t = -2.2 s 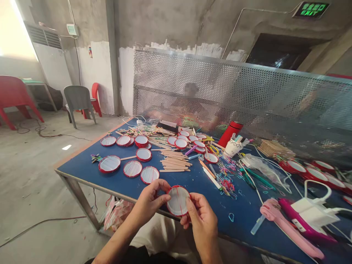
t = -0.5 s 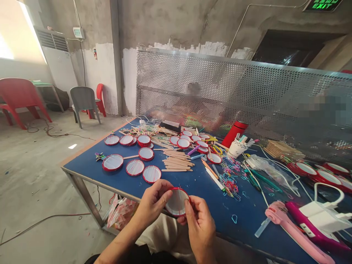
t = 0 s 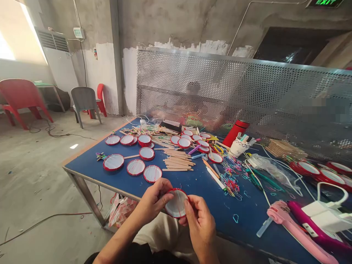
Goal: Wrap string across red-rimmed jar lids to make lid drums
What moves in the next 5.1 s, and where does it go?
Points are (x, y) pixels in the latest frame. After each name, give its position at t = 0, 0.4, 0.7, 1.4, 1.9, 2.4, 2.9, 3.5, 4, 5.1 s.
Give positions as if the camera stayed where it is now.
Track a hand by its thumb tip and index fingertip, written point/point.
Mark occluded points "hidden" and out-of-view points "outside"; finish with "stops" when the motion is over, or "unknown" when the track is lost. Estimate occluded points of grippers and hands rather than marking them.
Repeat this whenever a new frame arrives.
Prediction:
left hand: (174, 193)/(171, 193) (174, 194)/(168, 193) (174, 194)/(171, 195) (174, 196)/(168, 194) (174, 191)/(171, 185) (173, 197)/(170, 195) (176, 195)/(171, 193) (176, 202)/(169, 195) (179, 206)/(170, 194) (178, 202)/(176, 187)

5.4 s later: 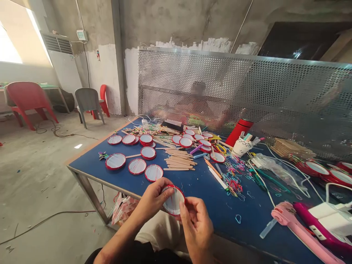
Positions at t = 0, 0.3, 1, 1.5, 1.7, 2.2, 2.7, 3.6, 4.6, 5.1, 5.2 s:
red-rimmed lid with red strings: (173, 201) (173, 204) (174, 207) (174, 209) (174, 209) (174, 207) (186, 191) (187, 192) (173, 199) stops
left hand: (177, 187)/(173, 190) (175, 194)/(174, 196) (173, 197)/(178, 199) (174, 198)/(179, 202) (173, 199)/(178, 201) (174, 197)/(176, 198) (177, 204)/(178, 181) (173, 200)/(181, 182) (179, 188)/(178, 190) (177, 189)/(178, 192) (178, 190)/(178, 193)
right hand: (184, 201)/(183, 202) (183, 195)/(180, 193) (178, 193)/(180, 198) (177, 190)/(180, 193) (178, 191)/(181, 192) (180, 202)/(178, 203) (193, 189)/(192, 193) (195, 189)/(193, 194) (227, 172)/(224, 176) unknown

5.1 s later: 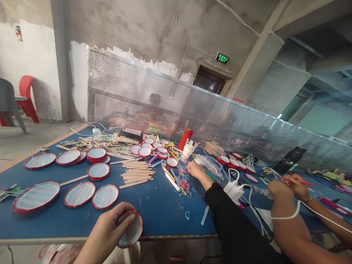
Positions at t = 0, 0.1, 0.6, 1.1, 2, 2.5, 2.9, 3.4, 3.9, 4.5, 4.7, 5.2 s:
red-rimmed lid with red strings: (129, 229) (129, 229) (131, 230) (129, 238) (124, 240) (115, 254) (119, 254) (128, 245) (129, 239) (129, 234) (128, 234) (127, 239)
left hand: (135, 212)/(135, 215) (135, 214)/(136, 216) (133, 219)/(136, 217) (132, 221)/(137, 213) (132, 219)/(132, 221) (128, 229)/(127, 232) (134, 231)/(128, 232) (133, 221)/(132, 224) (132, 217)/(130, 221) (130, 213)/(128, 217) (129, 213)/(126, 217) (131, 222)/(129, 226)

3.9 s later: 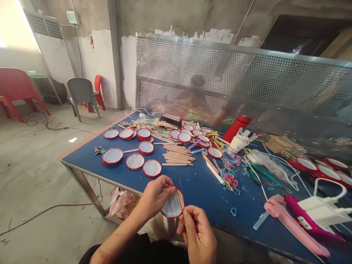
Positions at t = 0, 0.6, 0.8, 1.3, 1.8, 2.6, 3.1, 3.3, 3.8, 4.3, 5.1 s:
red-rimmed lid with red strings: (172, 202) (171, 199) (170, 198) (170, 202) (183, 193) (177, 199) (176, 201) (176, 202) (170, 207) (168, 207) (188, 185)
left hand: (174, 187)/(172, 190) (172, 184)/(170, 186) (171, 183)/(169, 185) (174, 191)/(172, 193) (174, 187)/(170, 187) (174, 188)/(176, 184) (171, 186)/(177, 188) (171, 187)/(175, 190) (173, 194)/(169, 193) (169, 190)/(167, 191) (177, 201)/(170, 206)
right hand: (187, 210)/(181, 213) (191, 209)/(187, 212) (194, 209)/(189, 209) (180, 201)/(176, 201) (192, 197)/(189, 202) (185, 206)/(183, 212) (182, 209)/(179, 215) (182, 209)/(180, 215) (180, 210)/(175, 215) (178, 211)/(173, 216) (193, 187)/(194, 192)

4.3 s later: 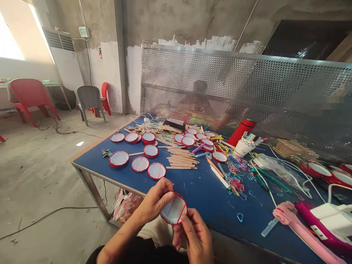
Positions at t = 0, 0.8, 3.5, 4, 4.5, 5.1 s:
red-rimmed lid with red strings: (173, 208) (192, 187) (200, 156) (198, 152) stops
purple marker: (198, 149) (198, 149) (198, 149) (198, 149) (198, 149) (208, 154)
left hand: (174, 191)/(172, 193) (182, 203)/(175, 208) unknown
right hand: (183, 212)/(178, 218) (198, 189)/(199, 195) (200, 162)/(196, 153) (193, 154)/(194, 148) (211, 133)/(211, 137) (192, 144)/(192, 140)

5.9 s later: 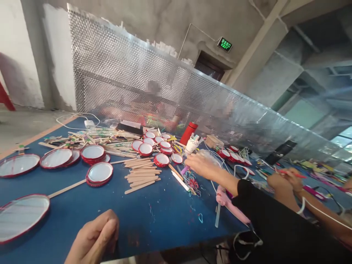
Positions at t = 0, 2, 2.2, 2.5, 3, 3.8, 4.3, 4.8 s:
red-rimmed white lid drum: (100, 174) (100, 174) (100, 174) (100, 174) (100, 174) (100, 174) (111, 172) (121, 171)
light blue marker: hidden (164, 150) (174, 149) (183, 163) (181, 180) stops
purple marker: (185, 169) (182, 183) stops
right hand: (188, 164)/(187, 168) (159, 144)/(160, 142) (172, 145)/(174, 146) (187, 164)/(187, 164) (196, 184)/(188, 177) (197, 179)/(192, 179) unknown

